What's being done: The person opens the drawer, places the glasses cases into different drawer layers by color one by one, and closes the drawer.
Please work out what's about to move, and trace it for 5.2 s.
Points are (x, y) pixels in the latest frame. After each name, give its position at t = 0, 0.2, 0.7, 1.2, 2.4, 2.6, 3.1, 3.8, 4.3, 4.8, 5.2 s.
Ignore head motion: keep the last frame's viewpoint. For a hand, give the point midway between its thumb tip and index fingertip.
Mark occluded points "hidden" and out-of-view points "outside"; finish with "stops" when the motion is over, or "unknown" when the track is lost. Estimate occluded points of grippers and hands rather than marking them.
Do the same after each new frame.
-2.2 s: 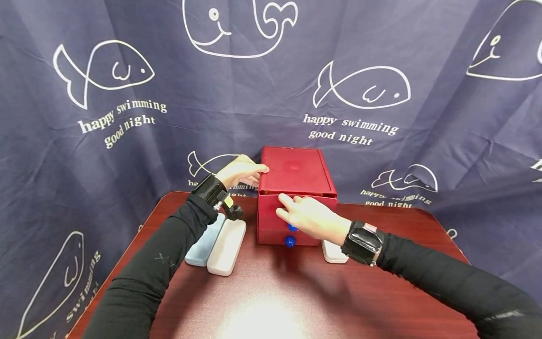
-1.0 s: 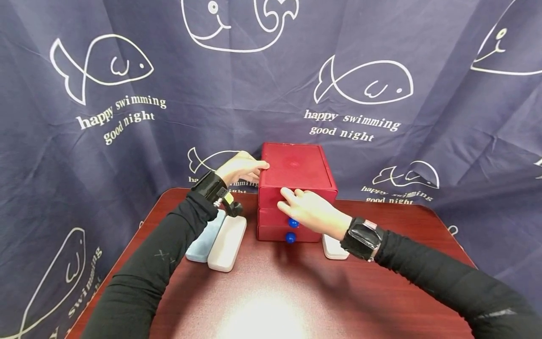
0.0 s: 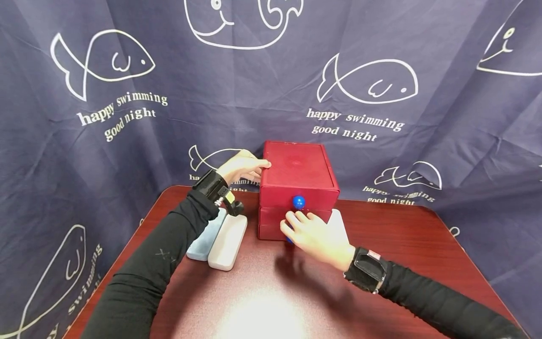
red drawer with blue knob: (295, 218) (295, 218) (294, 218) (295, 218) (297, 230) (297, 234) (298, 244) (298, 248) stops
right hand: (294, 227) (291, 230) (288, 229) (286, 225) (286, 250) (286, 260) (285, 280) (287, 290) (291, 293) (298, 282) (330, 231)

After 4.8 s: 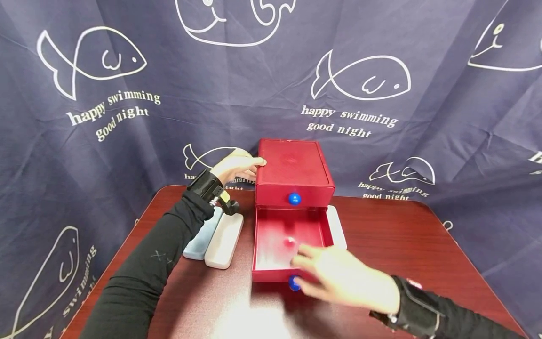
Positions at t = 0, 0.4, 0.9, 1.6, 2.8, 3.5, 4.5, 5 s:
white glasses case: (335, 229) (335, 229) (335, 229) (334, 231) (334, 230) (340, 229) (346, 228) (354, 226)
right hand: (295, 279) (326, 228) (336, 221) (329, 231) (333, 232) (333, 236) (344, 241) (355, 236)

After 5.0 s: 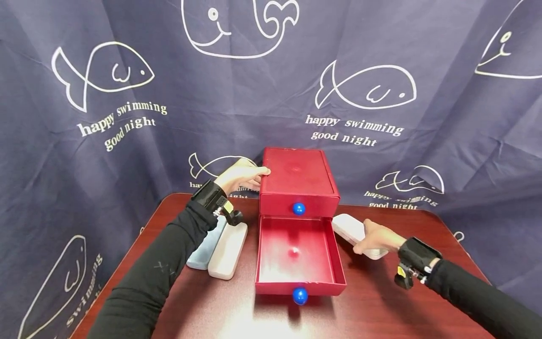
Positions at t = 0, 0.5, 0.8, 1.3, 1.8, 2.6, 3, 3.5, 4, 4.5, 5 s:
white glasses case: (359, 235) (376, 216) (379, 204) (341, 220) (315, 242) (303, 247) (298, 243) (294, 240) (292, 239) stops
right hand: (361, 245) (371, 221) (374, 208) (341, 236) (313, 250) (304, 254) (298, 250) (294, 248) (293, 246) stops

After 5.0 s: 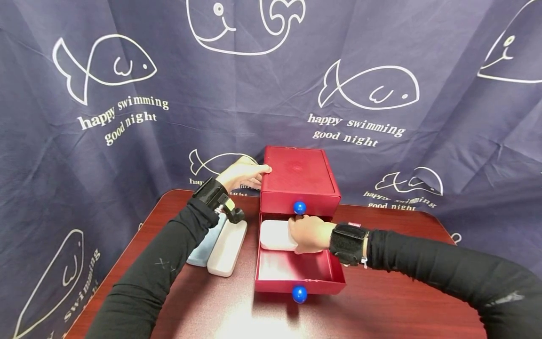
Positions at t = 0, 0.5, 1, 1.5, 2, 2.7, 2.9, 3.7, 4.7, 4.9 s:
left hand: (267, 173) (266, 173) (267, 173) (266, 173) (266, 174) (263, 174) (259, 169) (237, 205) (226, 248) (226, 250)
right hand: (293, 241) (293, 240) (292, 238) (294, 236) (300, 238) (318, 190) (325, 177) stops

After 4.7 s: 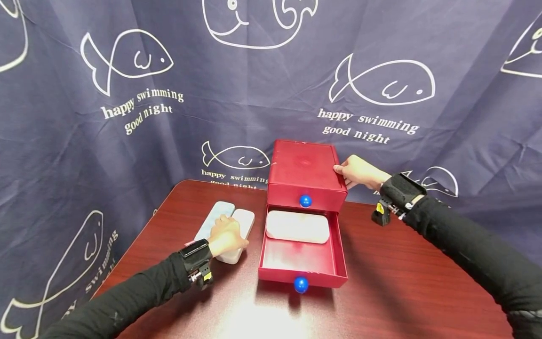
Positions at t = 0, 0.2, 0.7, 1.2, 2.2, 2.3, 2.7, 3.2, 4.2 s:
off-white glasses case: (235, 235) (235, 235) (239, 237) (239, 237) (241, 238) (241, 238) (240, 240) (235, 239) (220, 218)
left hand: (234, 238) (233, 240) (236, 244) (236, 244) (237, 248) (237, 247) (235, 241) (230, 246) (212, 226)

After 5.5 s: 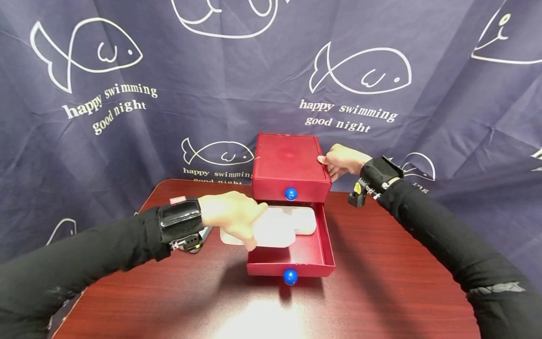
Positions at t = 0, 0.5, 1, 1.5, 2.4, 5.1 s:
off-white glasses case: (258, 229) (271, 236) (276, 237) (277, 239) (282, 244) hidden
left hand: (251, 235) (262, 247) (268, 249) (269, 250) (273, 253) unknown

